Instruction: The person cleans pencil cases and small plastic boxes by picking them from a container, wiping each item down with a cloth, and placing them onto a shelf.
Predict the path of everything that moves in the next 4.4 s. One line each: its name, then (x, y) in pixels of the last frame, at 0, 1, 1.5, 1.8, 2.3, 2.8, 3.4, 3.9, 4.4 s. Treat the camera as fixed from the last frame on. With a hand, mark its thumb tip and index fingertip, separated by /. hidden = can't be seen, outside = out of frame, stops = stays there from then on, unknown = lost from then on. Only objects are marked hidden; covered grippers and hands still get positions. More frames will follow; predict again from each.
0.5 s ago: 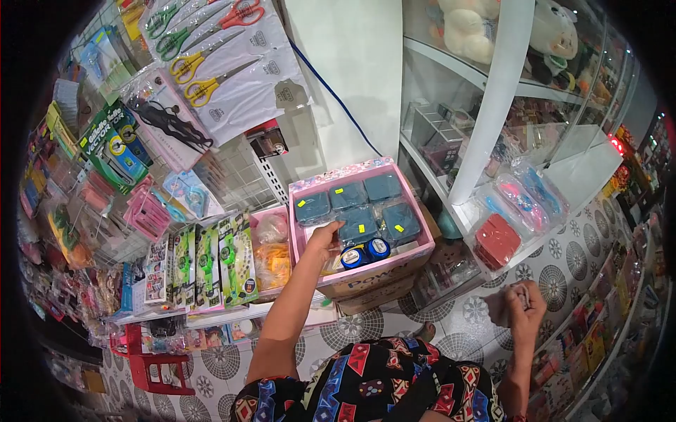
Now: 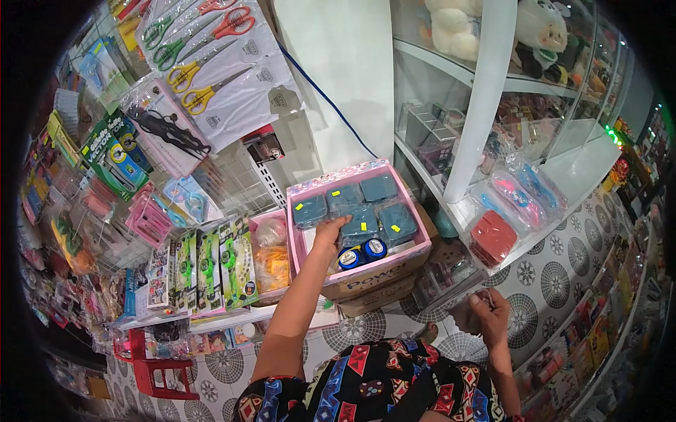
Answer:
blue plastic box in clear wrap: (359, 225) (340, 279) (333, 291) (311, 291) (303, 270) (314, 274) (303, 289) (298, 281) (316, 275)
small grey cloth: (476, 312) (322, 260) (330, 237) (348, 270) (332, 294) (350, 277) (320, 271) (325, 307) (333, 312)
left hand: (349, 217)/(346, 215) (328, 270)/(327, 253) (318, 294)/(318, 268) (295, 291)/(297, 265) (283, 270)/(298, 257) (305, 287)/(312, 276) (293, 284)/(297, 268) (282, 281)/(288, 269) (294, 277)/(308, 265)
right hand: (473, 300)/(475, 300) (336, 269)/(324, 250) (339, 243)/(329, 230) (357, 276)/(338, 261) (334, 302)/(321, 274) (328, 289)/(335, 264) (316, 283)/(322, 251) (334, 322)/(323, 306) (341, 288)/(332, 282)

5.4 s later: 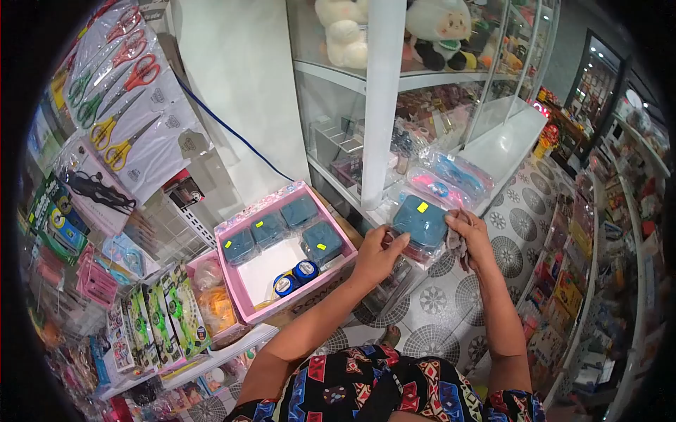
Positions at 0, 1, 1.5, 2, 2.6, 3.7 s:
blue plastic box in clear wrap: (322, 242) (322, 242) (324, 242) (325, 242) (317, 234) (261, 300)
small grey cloth: (457, 238) (483, 272) (456, 292) (434, 303) (427, 310) (304, 331)
left hand: (407, 239)/(397, 235) (307, 231)/(304, 236) (310, 228)/(304, 228) (313, 230)/(310, 233) (305, 228)/(295, 220) (234, 296)/(237, 285)
right hand: (449, 219)/(448, 216) (479, 265)/(484, 242) (450, 285)/(455, 264) (429, 298)/(432, 278) (421, 301)/(423, 283) (317, 332)/(290, 318)

